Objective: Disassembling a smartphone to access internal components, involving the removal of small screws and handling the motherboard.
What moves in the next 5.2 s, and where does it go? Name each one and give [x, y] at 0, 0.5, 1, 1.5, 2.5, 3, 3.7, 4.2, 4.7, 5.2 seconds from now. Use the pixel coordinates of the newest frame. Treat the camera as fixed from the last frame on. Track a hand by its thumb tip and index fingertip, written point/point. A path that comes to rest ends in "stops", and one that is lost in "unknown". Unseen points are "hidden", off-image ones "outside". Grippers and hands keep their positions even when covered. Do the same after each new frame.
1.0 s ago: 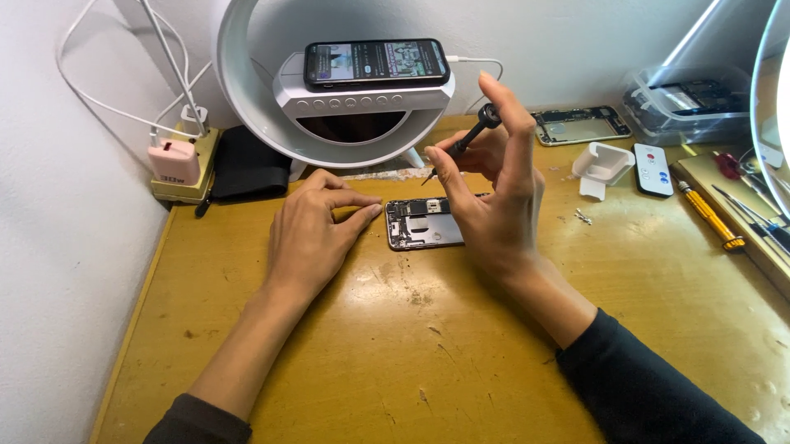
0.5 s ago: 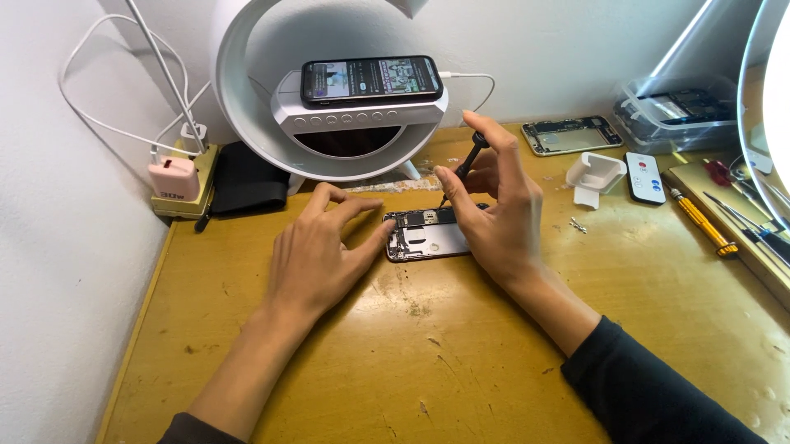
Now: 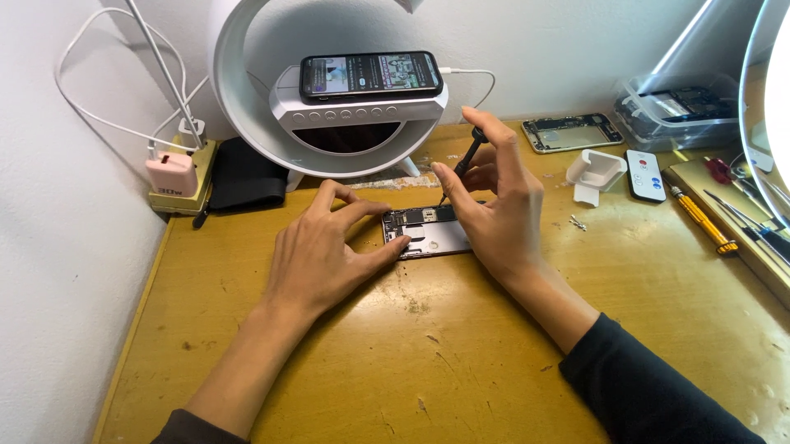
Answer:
black precision screwdriver: [462, 166] [452, 169] [451, 173] [456, 169] [461, 164] [435, 183] stops
left hand: [407, 242]/[387, 211] [408, 243]/[387, 212] [409, 243]/[388, 212] [409, 243]/[386, 213] [408, 244]/[386, 213] [411, 244]/[378, 195] [413, 244]/[393, 203] stops
right hand: [436, 166]/[467, 115] [435, 174]/[449, 123] [423, 179]/[444, 127] [459, 192]/[451, 122] [444, 166]/[471, 106] [409, 194]/[437, 172] [409, 197]/[432, 182] [412, 193]/[434, 167] [413, 198]/[427, 164] [414, 194]/[430, 154]

